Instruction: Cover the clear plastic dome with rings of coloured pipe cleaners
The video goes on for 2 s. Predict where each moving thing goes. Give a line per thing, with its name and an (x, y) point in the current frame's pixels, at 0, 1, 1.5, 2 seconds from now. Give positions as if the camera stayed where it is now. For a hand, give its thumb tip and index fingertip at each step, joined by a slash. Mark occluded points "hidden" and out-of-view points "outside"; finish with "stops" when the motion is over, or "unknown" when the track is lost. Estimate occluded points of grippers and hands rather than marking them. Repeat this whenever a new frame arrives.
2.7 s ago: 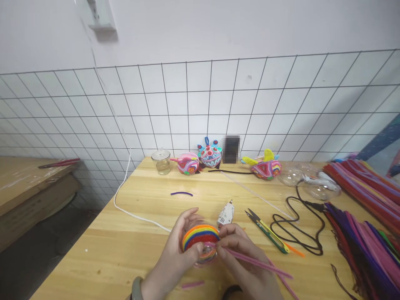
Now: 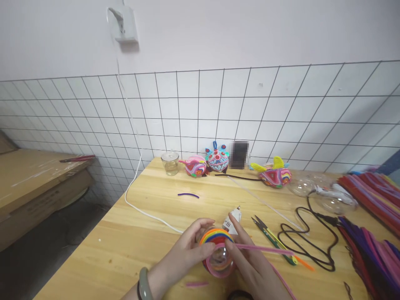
clear plastic dome with rainbow rings: (217, 250) (214, 245) (210, 235) (207, 231)
long pink pipe cleaner: (244, 247) (236, 241) (229, 250) (231, 248)
left hand: (217, 245)/(218, 226) (218, 251)/(212, 222) (210, 242)/(206, 213) (206, 236)/(201, 209)
right hand: (228, 241)/(224, 218) (235, 242)/(232, 219) unknown

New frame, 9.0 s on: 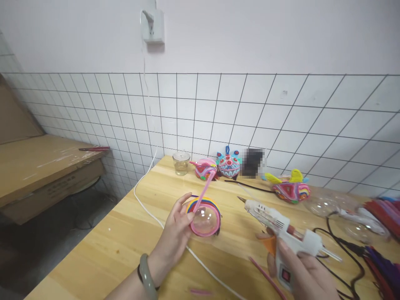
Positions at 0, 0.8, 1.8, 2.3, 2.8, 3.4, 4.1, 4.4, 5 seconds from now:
clear plastic dome with rainbow rings: (204, 217) (216, 236) (225, 248) (226, 250) (226, 251) (226, 249) (227, 251) (231, 253) (233, 253)
long pink pipe cleaner: (201, 197) (231, 225) (263, 270) (264, 273) (265, 275) (262, 272) (260, 267) (264, 264) (267, 264)
white hot glue gun: hidden (250, 238) (248, 230) stops
left hand: (196, 210)/(191, 194) (213, 232)/(206, 206) (222, 260)/(220, 223) (224, 263)/(221, 225) (225, 259)/(219, 223) (229, 256)/(219, 221) (229, 257)/(222, 223) (231, 265)/(223, 223) (231, 262)/(222, 222)

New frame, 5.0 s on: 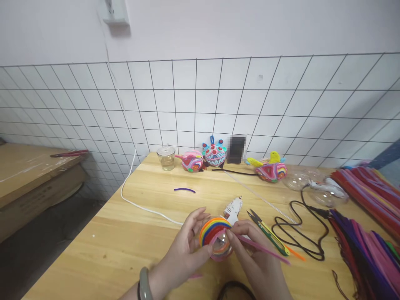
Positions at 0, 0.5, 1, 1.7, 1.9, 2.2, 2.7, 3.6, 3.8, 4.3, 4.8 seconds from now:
clear plastic dome with rainbow rings: (216, 238) (212, 239) (211, 240) (210, 242) (209, 242) (209, 242) (208, 240) (212, 241) (214, 239) (219, 236) (219, 242)
long pink pipe cleaner: (246, 242) (242, 246) (242, 253) (245, 264) (244, 266) (245, 265) (241, 269) (243, 258) (245, 254) (245, 237) (242, 244)
left hand: (214, 246)/(206, 211) (214, 245)/(204, 210) (212, 240)/(199, 206) (218, 249)/(211, 217) (218, 248)/(211, 216) (218, 245)/(209, 216) (216, 246)/(208, 215) (204, 226)/(207, 219) (199, 220)/(200, 225) (198, 219)/(198, 230) (184, 209)/(200, 229)
right hand: (230, 232)/(229, 241) (225, 238)/(223, 245) (221, 241)/(221, 244) (220, 246)/(215, 247) (219, 247)/(215, 248) (221, 250)/(214, 248) (222, 252)/(218, 255) (223, 243)/(223, 249) (224, 240)/(224, 246) (230, 229)/(232, 239) (223, 236)/(221, 219)

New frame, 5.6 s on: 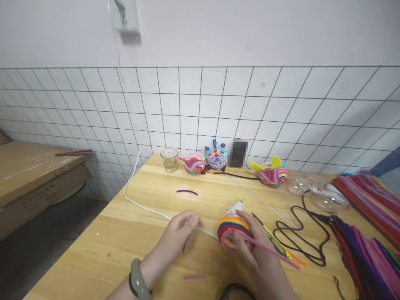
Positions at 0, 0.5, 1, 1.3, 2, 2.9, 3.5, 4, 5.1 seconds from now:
clear plastic dome with rainbow rings: (233, 233) (241, 233) (237, 239) (237, 239) (228, 239) (227, 240) (226, 240) (227, 240) (231, 238)
long pink pipe cleaner: (255, 242) (269, 234) (261, 231) (260, 233) (253, 239) (251, 241) (252, 243) (252, 243) (257, 240)
left hand: (197, 215)/(202, 227) (204, 222)/(200, 227) (203, 217)/(203, 221) (205, 221)/(197, 223) (225, 247)/(224, 224) (219, 250)/(225, 224) (217, 252)/(223, 222) (219, 250)/(221, 221) (210, 225)/(204, 231)
right hand: (234, 232)/(235, 215) (250, 223)/(242, 213) (246, 224)/(234, 219) (243, 223)/(234, 219) (237, 228)/(230, 219) (235, 230)/(230, 217) (236, 231)/(230, 218) (236, 231)/(230, 216) (241, 224)/(234, 221)

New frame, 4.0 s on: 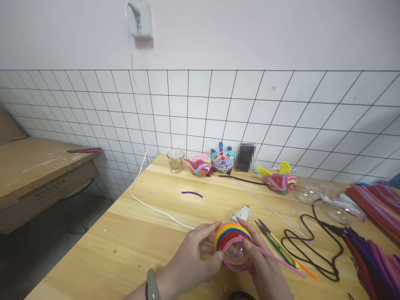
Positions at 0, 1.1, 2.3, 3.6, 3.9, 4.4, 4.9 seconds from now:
clear plastic dome with rainbow rings: (233, 245) (238, 243) (230, 253) (224, 252) (223, 251) (216, 238) (215, 235)
long pink pipe cleaner: (260, 250) (265, 248) (257, 257) (251, 270) (250, 265) (234, 248) (231, 249)
left hand: (226, 255)/(228, 225) (217, 228)/(210, 233) (231, 280)/(222, 216) (229, 262)/(224, 224) (227, 256)/(219, 219) (218, 241)/(211, 209) (216, 236)/(210, 208)
right hand: (243, 236)/(236, 221) (248, 229)/(240, 226) (238, 244)/(232, 224) (228, 257)/(226, 228) (236, 259)/(235, 229) (243, 259)/(238, 258) (243, 264)/(237, 263)

